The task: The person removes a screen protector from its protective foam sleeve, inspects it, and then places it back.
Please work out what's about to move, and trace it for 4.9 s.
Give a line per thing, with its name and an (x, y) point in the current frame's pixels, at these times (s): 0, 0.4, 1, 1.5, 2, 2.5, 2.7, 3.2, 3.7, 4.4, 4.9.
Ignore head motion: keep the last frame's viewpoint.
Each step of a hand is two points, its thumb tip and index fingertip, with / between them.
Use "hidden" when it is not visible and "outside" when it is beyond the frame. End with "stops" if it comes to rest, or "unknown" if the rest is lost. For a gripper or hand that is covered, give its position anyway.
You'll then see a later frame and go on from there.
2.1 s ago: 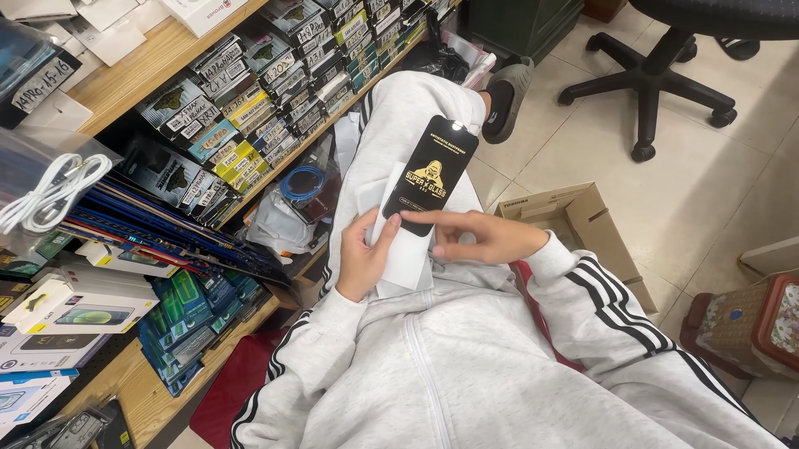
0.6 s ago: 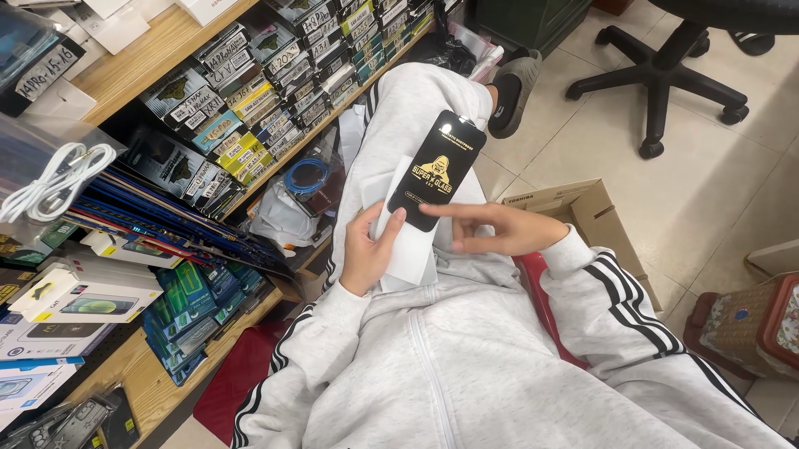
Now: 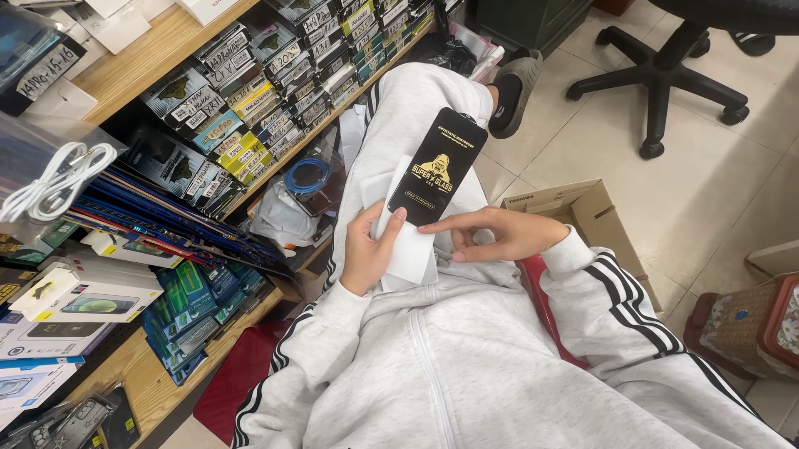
right hand: (458, 260)/(422, 233) (474, 185)/(467, 131) (447, 252)/(414, 212) (465, 186)/(476, 124) (439, 242)/(405, 195) (463, 180)/(475, 116) (438, 220)/(425, 154) (433, 215)/(419, 164) (432, 222)/(414, 170) (455, 187)/(459, 126) (428, 244)/(394, 202)

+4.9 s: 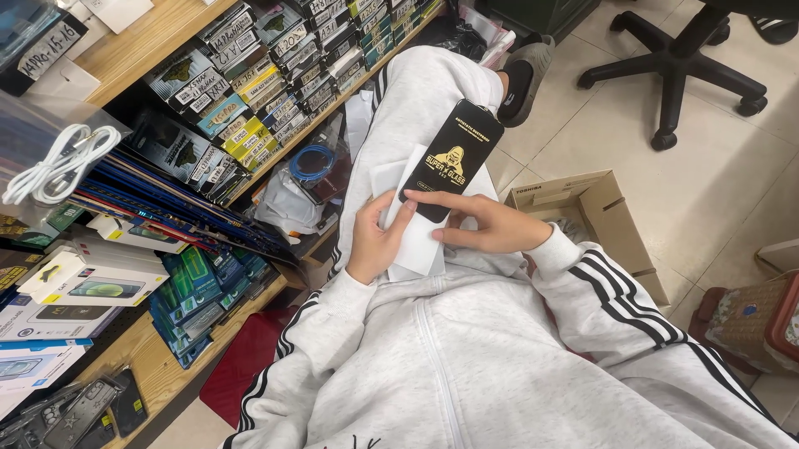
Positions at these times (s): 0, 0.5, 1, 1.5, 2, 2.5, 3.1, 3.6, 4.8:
right hand: (436, 235)/(402, 192) (473, 240)/(438, 220) (472, 185)/(471, 116) (450, 228)/(418, 185) (460, 200)/(453, 132) (467, 197)/(451, 144) (465, 248)/(427, 214) (478, 203)/(455, 162) (479, 174)/(487, 109)

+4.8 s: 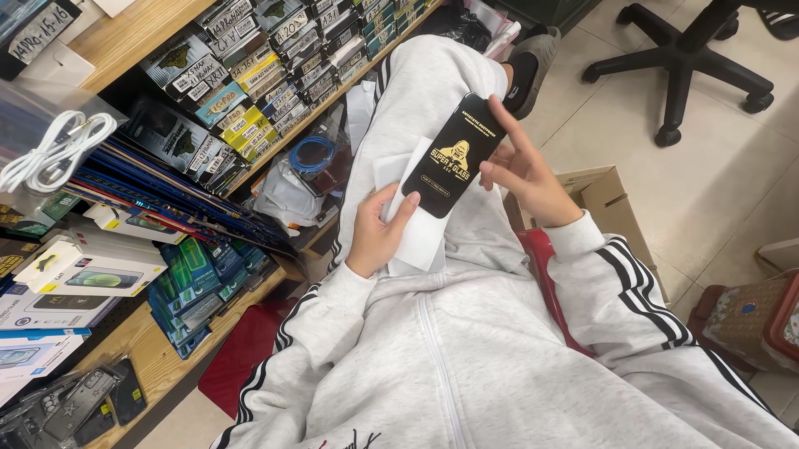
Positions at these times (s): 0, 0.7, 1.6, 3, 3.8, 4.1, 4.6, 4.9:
black screen protector with gold print: (454, 155) (457, 156) (459, 158) (463, 158) (500, 121) (490, 123) (488, 137) (516, 112)
right hand: (483, 166)/(494, 100) (463, 187)/(466, 116) (462, 181)/(468, 112) (470, 159)/(464, 156) (513, 128)/(507, 125) (501, 140)/(499, 128) (499, 136)/(492, 128) (529, 126)/(529, 114)

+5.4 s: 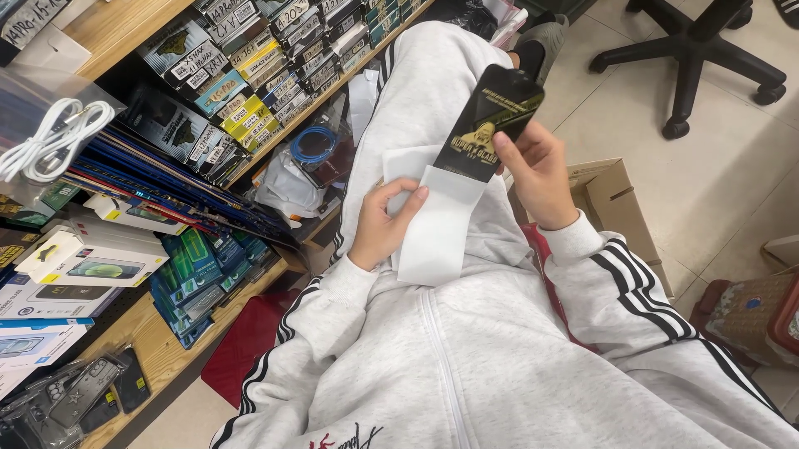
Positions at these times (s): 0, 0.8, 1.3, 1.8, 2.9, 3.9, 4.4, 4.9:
black screen protector with gold print: (484, 131) (458, 151) (461, 167) (458, 192) hidden hidden hidden hidden
white foam sleeve: (439, 226) (438, 217) (449, 195) (458, 192) (584, 271) hidden hidden hidden
stack of white sleeved screen protectors: (403, 171) (402, 171) (403, 169) (406, 192) (424, 209) (421, 210) (434, 198) (428, 205)
left hand: (430, 184)/(431, 191) (429, 185)/(431, 184) (430, 193)/(430, 184) (427, 191)/(429, 181) (424, 185)/(435, 182) (429, 202)/(426, 176) (403, 186)/(409, 158) (401, 182)/(405, 153)
right hand: (497, 136)/(492, 133) (471, 154)/(484, 102) (482, 155)/(489, 111) (479, 159)/(480, 126) (599, 270)/(605, 263) (495, 138)/(481, 126) (489, 141)/(485, 117) (448, 173)/(445, 153)

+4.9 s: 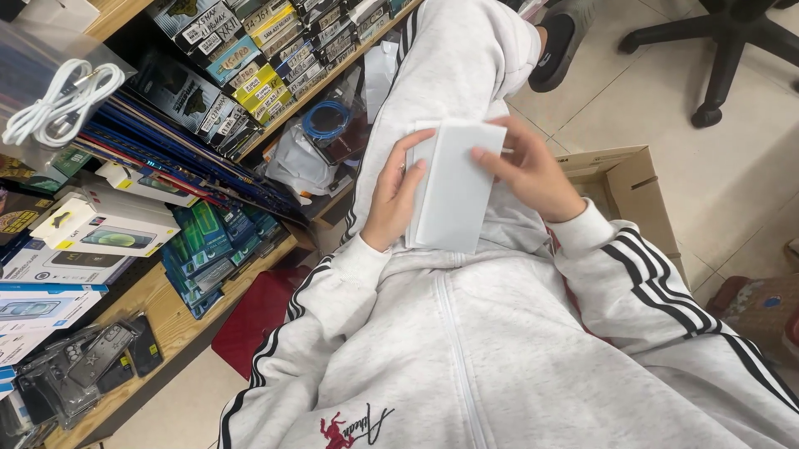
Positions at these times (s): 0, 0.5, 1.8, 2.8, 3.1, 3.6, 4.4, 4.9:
stack of white sleeved screen protectors: (449, 186) (464, 167) (447, 176) (431, 200) (438, 210) (431, 226) (430, 152) (430, 149)
black screen protector with gold print: hidden hidden hidden (478, 144) (477, 140) (459, 163) (463, 179) (463, 179)
white foam sleeve: hidden hidden hidden (478, 142) (477, 140) (459, 162) (463, 177) (463, 179)
left hand: (423, 160)/(428, 130) (413, 161)/(407, 120) (446, 175)/(451, 182) (423, 156)/(425, 124) (421, 156)/(415, 119) (455, 176)/(454, 159) (456, 186)/(452, 176) (457, 182)/(452, 181)
right hand: (473, 153)/(471, 131) (495, 124)/(494, 124) (465, 154)/(475, 103) (513, 128)/(521, 105) (515, 127)/(530, 85) (490, 140)/(497, 98) (520, 112)/(497, 115) (493, 131)/(489, 133)

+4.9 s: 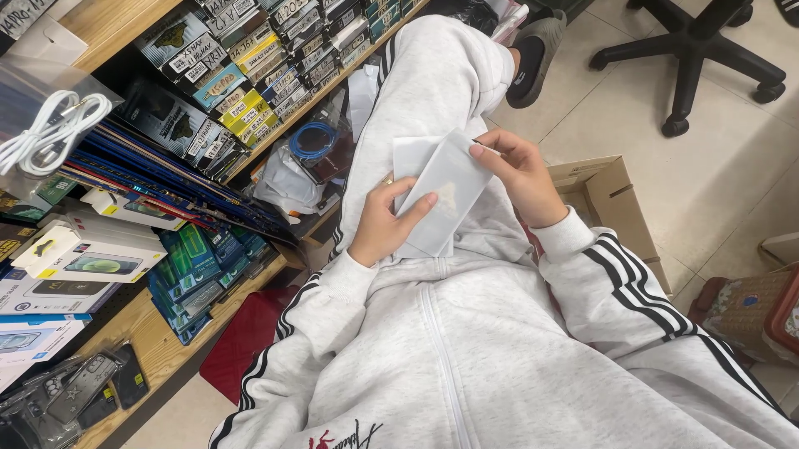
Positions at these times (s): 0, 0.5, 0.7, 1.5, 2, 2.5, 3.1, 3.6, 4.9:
stack of white sleeved screen protectors: (411, 166) (411, 165) (412, 165) (408, 161) (405, 163) (401, 160) (397, 160) stops
black screen protector with gold print: (444, 193) (449, 193) (448, 194) (519, 108) (487, 135) (468, 143) (467, 142) (470, 142) (462, 141)
white foam sleeve: (444, 193) (449, 192) (448, 193) (443, 185) (430, 185) (426, 199) (422, 203) stops
left hand: (439, 196)/(434, 195) (441, 197)/(435, 199) (441, 198)/(434, 199) (429, 181)/(430, 188) (427, 176)/(433, 185) (419, 181)/(430, 176) (419, 177)/(425, 173) stops
right hand: (470, 146)/(466, 149) (485, 134)/(476, 150) (479, 146)/(472, 152) (549, 105)/(539, 119) (517, 119)/(508, 134) (492, 133)/(508, 85) (468, 156)/(456, 116) (438, 215)/(413, 176) (482, 147)/(507, 80)

